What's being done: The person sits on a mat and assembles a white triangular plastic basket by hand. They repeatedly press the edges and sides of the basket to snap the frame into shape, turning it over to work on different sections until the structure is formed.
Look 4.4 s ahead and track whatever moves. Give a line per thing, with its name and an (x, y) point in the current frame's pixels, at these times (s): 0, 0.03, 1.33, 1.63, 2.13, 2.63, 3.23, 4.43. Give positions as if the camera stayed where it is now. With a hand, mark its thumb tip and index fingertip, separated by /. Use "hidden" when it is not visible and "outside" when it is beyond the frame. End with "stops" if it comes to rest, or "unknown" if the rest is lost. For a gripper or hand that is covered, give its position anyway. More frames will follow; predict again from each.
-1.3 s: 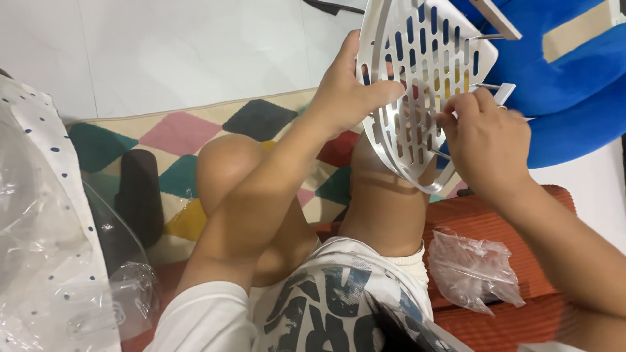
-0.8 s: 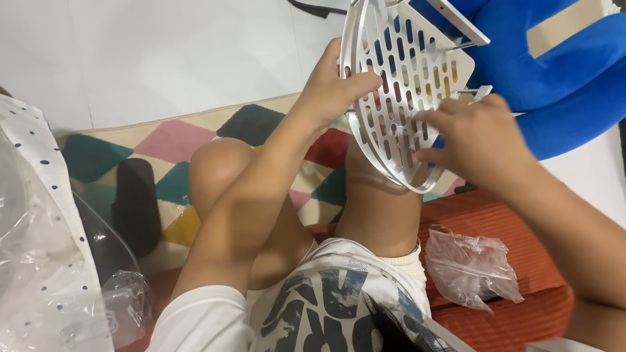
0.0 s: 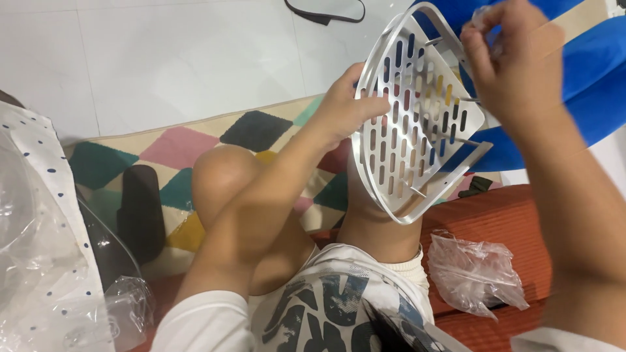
white triangular slotted basket: (417, 115) (416, 115) (411, 100) (411, 102) (410, 101) (408, 102) (410, 103) (394, 120)
left hand: (385, 99)/(381, 65) (384, 99)/(380, 65) (378, 86)/(375, 55) (375, 82)/(372, 55) (376, 79)/(373, 55) (376, 80)/(372, 55) (374, 80)/(373, 57) (351, 79)/(361, 70)
right hand: (465, 39)/(483, 39) (468, 37)/(485, 36) (428, 120)/(439, 117) (472, 101)/(483, 101) (421, 154)/(420, 149) (427, 129)/(430, 129) (466, 161)/(464, 166) (418, 182)/(415, 176)

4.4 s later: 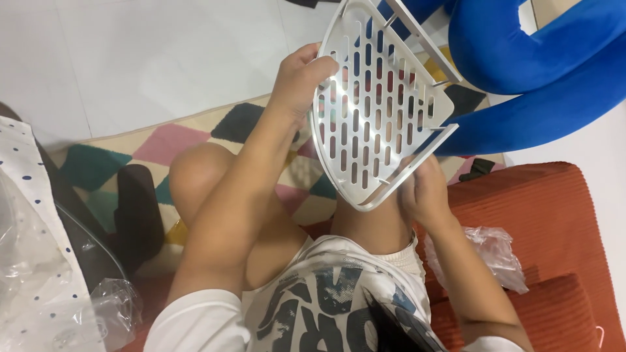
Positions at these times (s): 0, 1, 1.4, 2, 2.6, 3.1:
white triangular slotted basket: (379, 106) (376, 84) (380, 88) (381, 98) (353, 78) (361, 82)
left hand: (331, 63)/(342, 53) (318, 49)/(325, 24) (330, 48)/(334, 16) (330, 56)/(342, 48) (298, 41)/(307, 37) (299, 43)/(315, 19)
right hand: (407, 170)/(403, 164) (410, 144)/(420, 147) (402, 146)/(403, 134) (404, 166)/(402, 155) (455, 190)/(450, 201) (423, 150)/(417, 129)

